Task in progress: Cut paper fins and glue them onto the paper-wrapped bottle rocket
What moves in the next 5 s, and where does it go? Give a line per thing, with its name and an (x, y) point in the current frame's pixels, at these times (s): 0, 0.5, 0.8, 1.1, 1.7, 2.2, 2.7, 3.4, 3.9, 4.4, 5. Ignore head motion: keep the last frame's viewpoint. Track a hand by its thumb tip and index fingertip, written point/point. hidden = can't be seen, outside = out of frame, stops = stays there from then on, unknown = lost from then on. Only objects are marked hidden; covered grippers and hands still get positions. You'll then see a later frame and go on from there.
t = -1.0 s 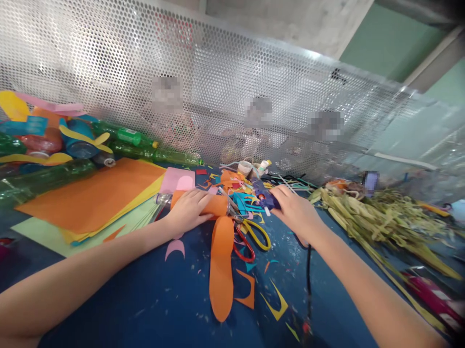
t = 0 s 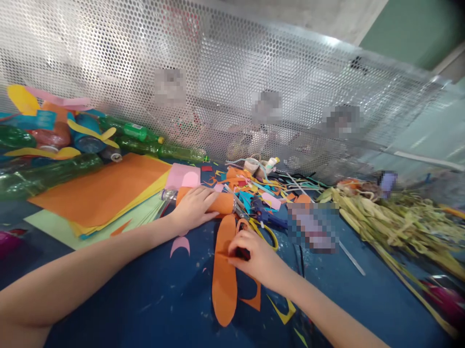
orange paper fin assembly: (225, 263) (252, 195) (227, 198) (226, 200) (227, 201) (226, 203) (226, 203) (228, 196) (225, 198) (224, 195) (223, 201)
left hand: (219, 213)/(218, 196) (219, 212)/(220, 196) (215, 211)/(219, 196) (215, 211)/(219, 196) (215, 211)/(218, 192) (215, 210)/(219, 191) (213, 209)/(219, 191) (217, 206)/(219, 201) (214, 192)/(217, 186) (180, 189)/(183, 180) (176, 200)/(187, 183)
right hand: (230, 259)/(228, 255) (257, 195)/(256, 194) (232, 197)/(230, 192) (231, 198)/(228, 192) (230, 197)/(231, 196) (229, 199)/(232, 196) (230, 199)/(232, 197) (230, 198)/(230, 189) (229, 199)/(229, 196) (238, 190)/(235, 186) (235, 197)/(232, 197)

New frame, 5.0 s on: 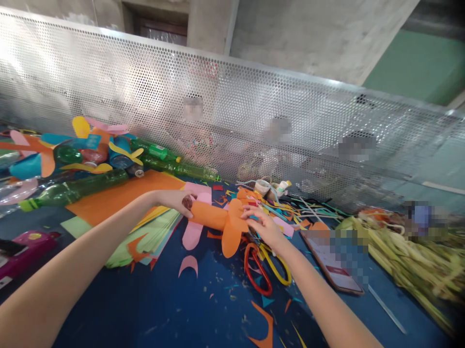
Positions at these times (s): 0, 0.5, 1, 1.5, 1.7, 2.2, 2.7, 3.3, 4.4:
orange paper fin assembly: (234, 222) (243, 186) (258, 201) (259, 203) (259, 206) (256, 199) (238, 184) (235, 187) (230, 185)
orange paper-wrapped bottle rocket with pink wings: (212, 216) (222, 192) (233, 204) (233, 206) (232, 207) (232, 202) (229, 198) (225, 201) (225, 202)
left hand: (190, 217)/(200, 201) (207, 202)/(206, 189) (213, 215)/(216, 191) (214, 212)/(221, 192) (213, 207)/(220, 192) (215, 202)/(219, 190) (222, 206)/(221, 199) unknown
right hand: (246, 219)/(243, 218) (262, 204)/(255, 200) (260, 209)/(268, 187) (259, 209)/(259, 194) (257, 210)/(255, 200) (267, 201)/(271, 190) (234, 225)/(232, 213) (240, 229)/(237, 215) (230, 233)/(228, 233)

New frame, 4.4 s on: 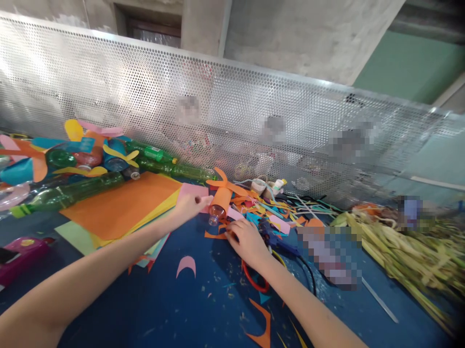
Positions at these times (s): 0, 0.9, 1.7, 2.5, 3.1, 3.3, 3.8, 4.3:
pink paper sheet: (192, 194) (191, 188) (234, 234) (216, 239) (216, 246) (223, 251) (216, 253) (201, 267)
left hand: (210, 199)/(203, 206) (185, 188)/(183, 191) (214, 266)/(211, 269) (203, 237)/(206, 218) (196, 234)/(204, 235) (199, 233)/(205, 245) (199, 239)/(211, 231) (214, 241)/(218, 242)
right hand: (227, 232)/(225, 232) (223, 236)/(222, 237) (220, 278)/(210, 272) (228, 288)/(224, 287) (252, 277)/(244, 283) (245, 272)/(240, 266) (230, 294)/(222, 288) (225, 317)/(210, 305)

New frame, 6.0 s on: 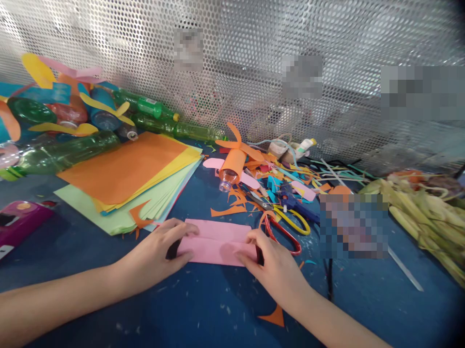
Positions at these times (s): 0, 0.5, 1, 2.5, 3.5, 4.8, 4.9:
pink paper sheet: (219, 242) (218, 242) (218, 242) (219, 243) (243, 215) (247, 232) (244, 230)
left hand: (189, 247)/(198, 235) (191, 250)/(208, 255) (190, 270)/(216, 267) (173, 261)/(182, 272) (219, 152)/(236, 188) (244, 210)/(239, 217) (241, 208)/(238, 217)
right hand: (241, 251)/(247, 246) (237, 248)/(246, 248) (238, 250)/(244, 255) (255, 286)/(260, 288) (268, 233)/(267, 234) (273, 218)/(278, 224) (277, 216)/(276, 224)

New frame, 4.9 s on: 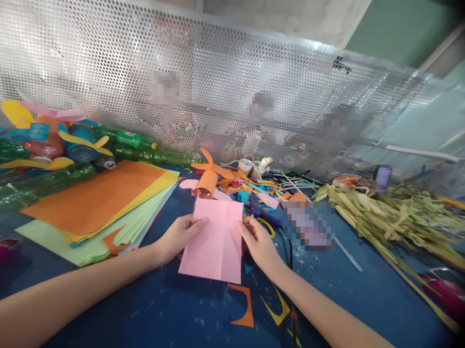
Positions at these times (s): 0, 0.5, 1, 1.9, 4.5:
pink paper sheet: (214, 239) (208, 225) (206, 224) (207, 221) (232, 162)
scissors with red and yellow handles: (263, 226) (263, 226) (247, 234) (266, 214) (265, 219)
left hand: (209, 220)/(209, 229) (203, 211)/(205, 217) (202, 210)/(205, 217) (202, 210)/(205, 213) (221, 154)/(221, 161)
right hand: (238, 222)/(240, 230) (247, 217)/(249, 221) (251, 235)/(259, 232) (253, 219)/(265, 222) (270, 206)/(245, 215)

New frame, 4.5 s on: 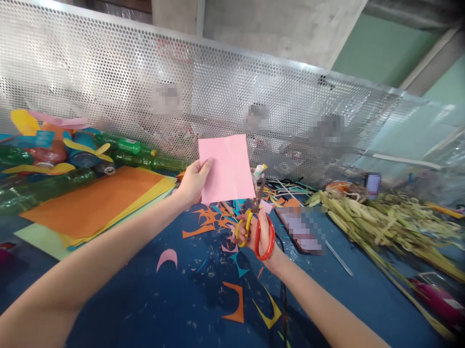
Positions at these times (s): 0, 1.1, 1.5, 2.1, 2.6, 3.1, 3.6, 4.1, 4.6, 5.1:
pink paper sheet: (227, 169) (216, 178) (215, 178) (215, 178) (216, 178) (216, 177) (215, 177) (215, 177) (214, 177) (225, 188)
scissors with red and yellow handles: (256, 222) (240, 241) (241, 240) (241, 241) (241, 241) (242, 241) (241, 241) (240, 240) (240, 236) (244, 235)
left hand: (216, 161)/(216, 168) (200, 171)/(202, 179) (200, 170)/(203, 178) (199, 170)/(202, 179) (200, 170)/(203, 180) (199, 171)/(203, 180) (198, 170)/(203, 178) (198, 170)/(203, 177) (198, 170)/(203, 179) (208, 179)/(210, 188)
right hand: (261, 210)/(238, 220) (237, 239)/(225, 245) (238, 238)/(225, 243) (239, 239)/(226, 244) (238, 238)/(230, 248) (239, 239)/(234, 252) (238, 242)/(239, 258) (238, 241)/(242, 260) (236, 238)/(236, 257) (243, 235)/(232, 248)

